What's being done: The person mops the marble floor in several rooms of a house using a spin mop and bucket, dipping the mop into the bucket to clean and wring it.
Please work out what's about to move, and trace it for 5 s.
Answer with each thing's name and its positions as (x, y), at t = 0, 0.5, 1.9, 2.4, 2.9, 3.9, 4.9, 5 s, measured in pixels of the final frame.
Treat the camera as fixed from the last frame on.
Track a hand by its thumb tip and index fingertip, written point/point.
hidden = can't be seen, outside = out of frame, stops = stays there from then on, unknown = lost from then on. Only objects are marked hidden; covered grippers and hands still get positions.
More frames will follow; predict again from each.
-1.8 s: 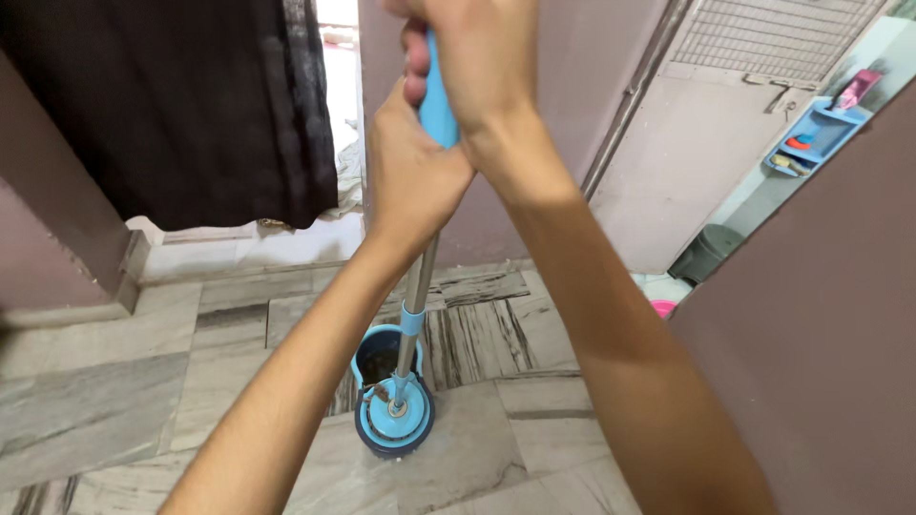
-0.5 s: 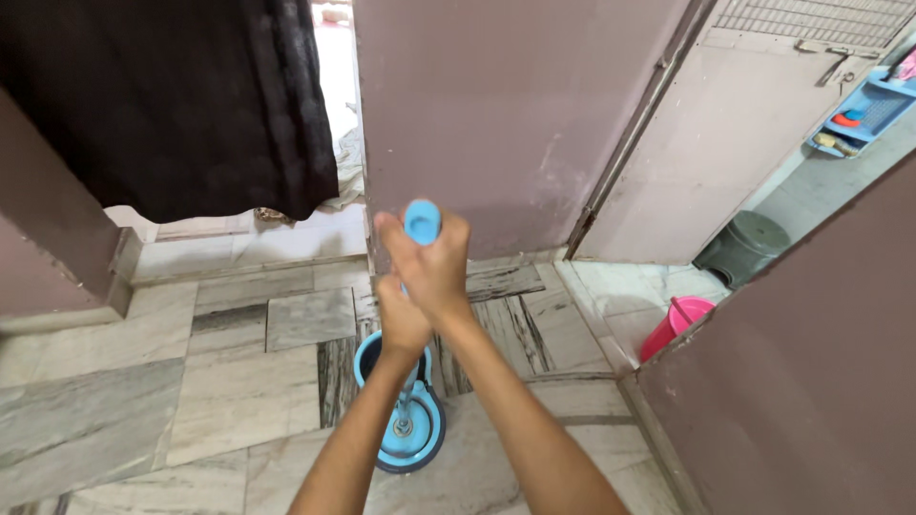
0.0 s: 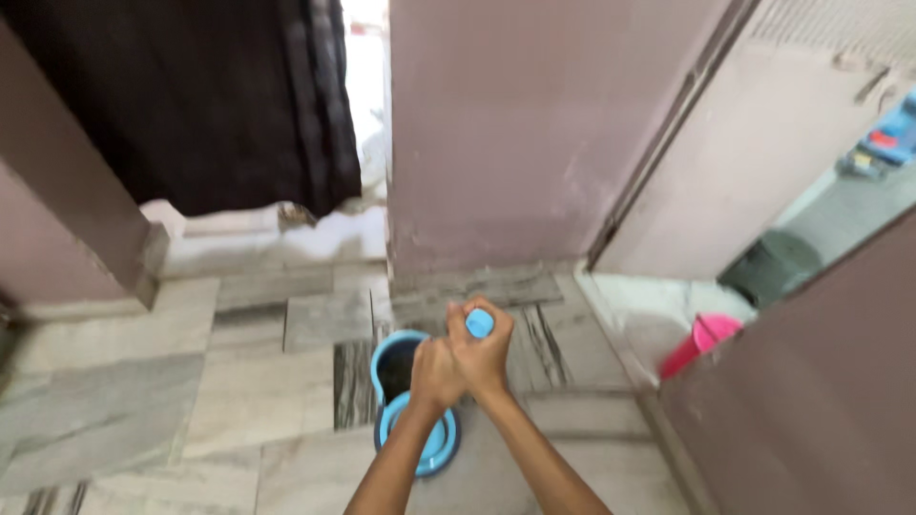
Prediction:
blue spin mop with steel handle: (441, 383) (441, 325) (432, 331) (425, 377) (439, 332) (435, 395) hidden hidden
left hand: (483, 364)/(470, 363) (502, 216)/(497, 222) (457, 202)/(436, 146) (449, 318)/(449, 306) (499, 190)/(493, 190) (452, 396)/(437, 372) outside outside
right hand: (450, 303)/(462, 324) (461, 120)/(467, 153) (415, 125)/(438, 126) (416, 259)/(433, 282) (442, 121)/(450, 142) (420, 322)/(428, 332) unknown

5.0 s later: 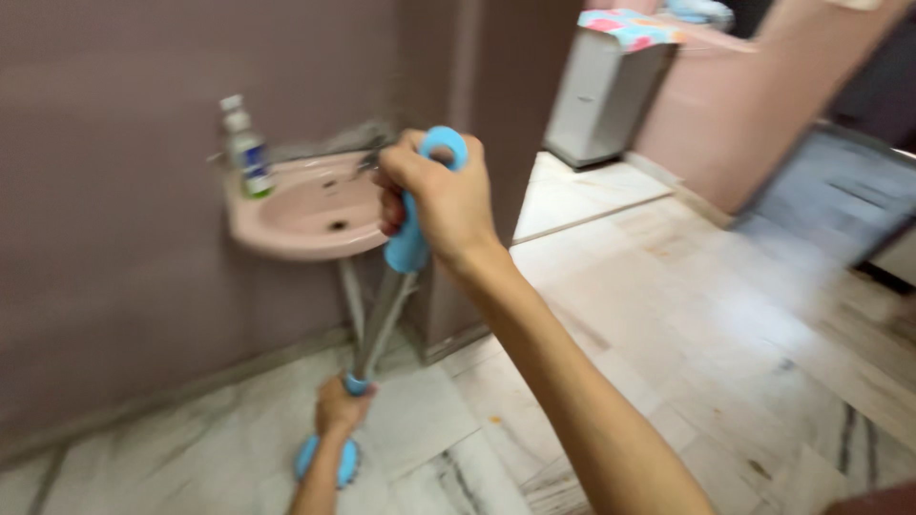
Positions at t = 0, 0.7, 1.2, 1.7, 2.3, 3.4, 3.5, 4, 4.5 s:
blue spin mop with steel handle: (358, 378) (738, 284) (806, 233) (843, 183) (879, 145) outside outside outside outside
left hand: (377, 386)/(360, 383) (718, 306)/(707, 311) (797, 269)/(774, 272) (829, 219)/(809, 222) (867, 182)/(853, 182) outside outside outside outside
right hand: (384, 161)/(394, 185) (809, 190)/(812, 201) (877, 149)/(877, 158) (913, 112)/(912, 119) outside outside outside outside outside

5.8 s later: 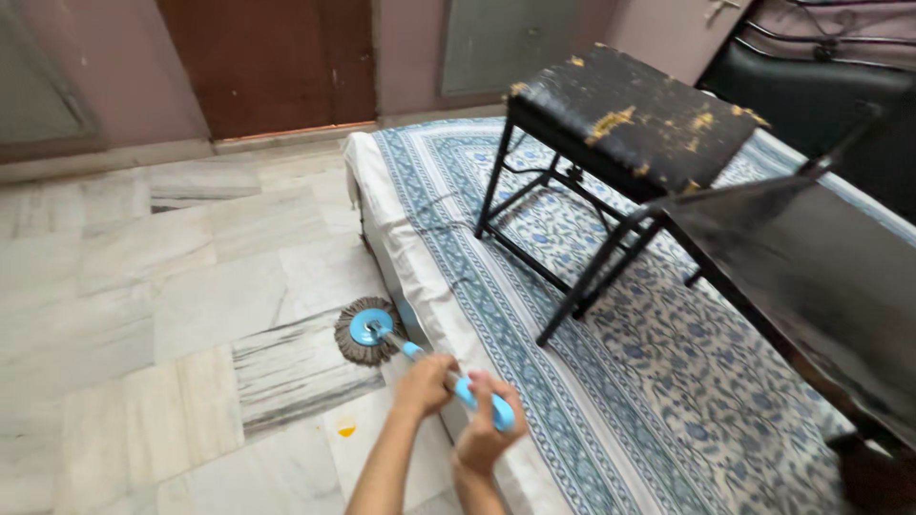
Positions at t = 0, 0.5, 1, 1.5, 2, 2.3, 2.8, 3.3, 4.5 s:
blue spin mop with steel handle: (412, 352) (388, 298) (145, 319) outside (310, 287) (383, 289) (143, 321) outside (396, 328)
left hand: (453, 381)/(455, 372) (432, 334)/(432, 324) (237, 349)/(221, 341) (12, 451)/outside (373, 309)/(373, 301) (444, 326)/(440, 315) (251, 318)/(241, 324) outside (452, 362)/(451, 351)
right hand: (483, 380)/(478, 379) (464, 337)/(460, 341) (208, 332)/(217, 339) outside (384, 318)/(384, 321) (447, 338)/(450, 339) (243, 304)/(253, 305) outside (494, 390)/(495, 391)

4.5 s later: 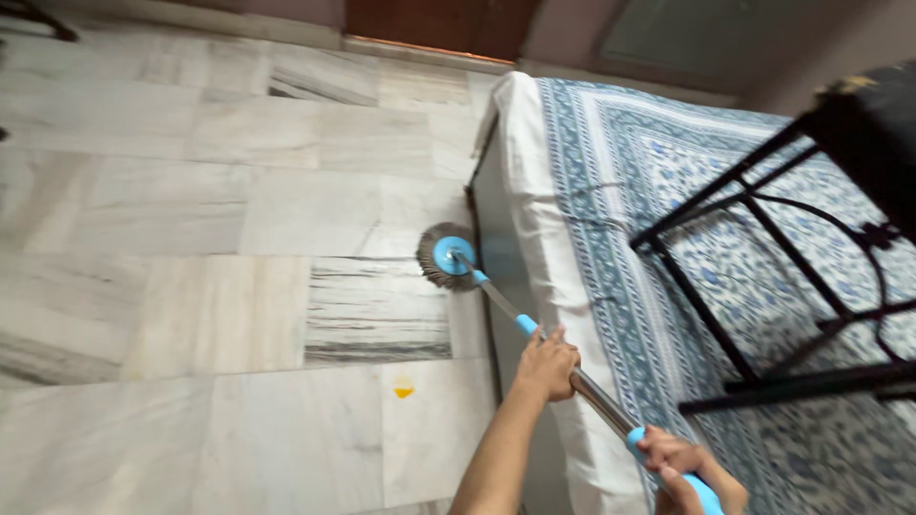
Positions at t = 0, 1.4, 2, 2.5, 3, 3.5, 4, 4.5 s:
blue spin mop with steel handle: (528, 325) outside (363, 421) (554, 471) outside outside (282, 511) outside
left hand: (572, 381)/(573, 368) outside (415, 431)/(412, 423) outside/(625, 512) (158, 511)/(139, 509) outside (361, 471)/(362, 459) outside
right hand: (664, 467)/(659, 466) outside outside outside outside outside outside outside

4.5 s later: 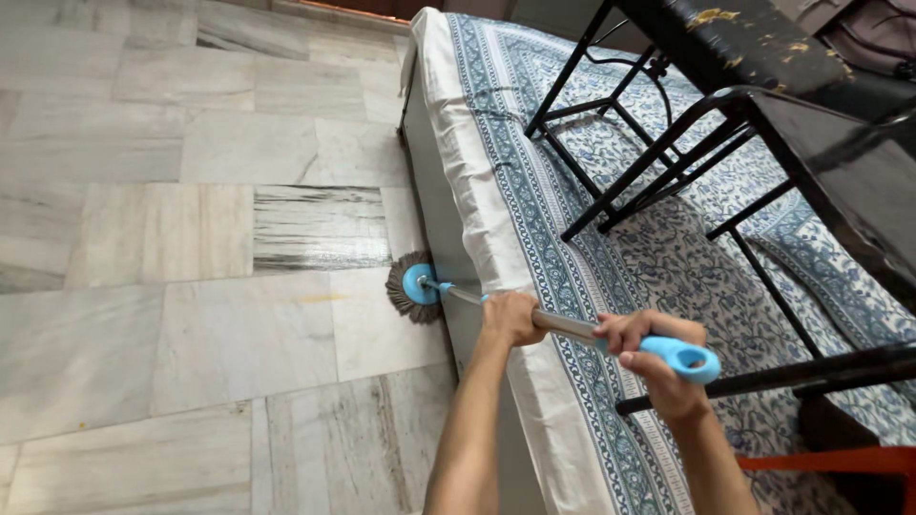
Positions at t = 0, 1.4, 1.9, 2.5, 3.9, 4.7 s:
blue spin mop with steel handle: (487, 302) outside (401, 328) (434, 363) hidden hidden
left hand: (545, 325)/(533, 318) outside (465, 332)/(448, 324) (507, 351)/(500, 352) outside outside
right hand: (622, 353)/(623, 353) outside (581, 299)/(566, 324) (657, 364)/(657, 364) unknown

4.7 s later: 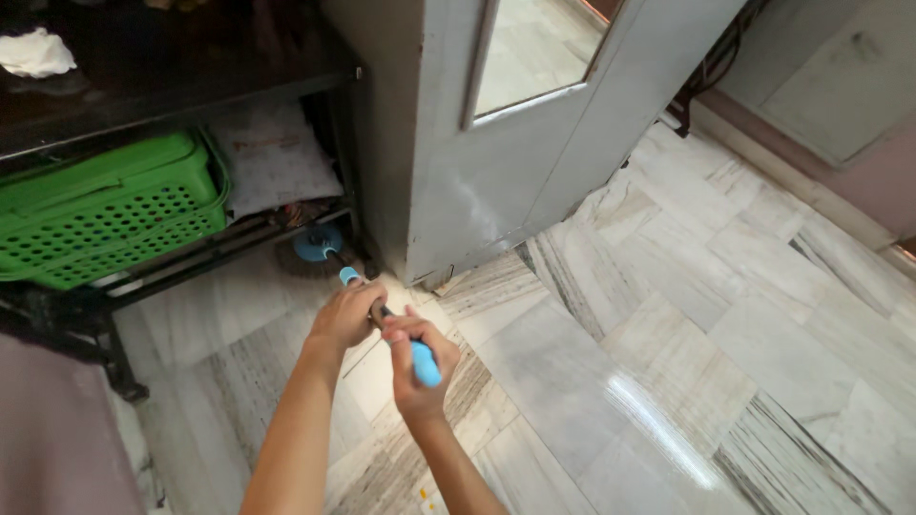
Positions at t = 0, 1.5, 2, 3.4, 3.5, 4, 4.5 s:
blue spin mop with steel handle: (351, 278) (480, 391) (709, 457) outside outside outside outside
left hand: (380, 313)/(380, 302) (537, 397)/(541, 390) (780, 497)/(762, 493) outside outside outside outside
right hand: (398, 332)/(391, 351) (682, 501)/(668, 492) outside outside outside outside outside

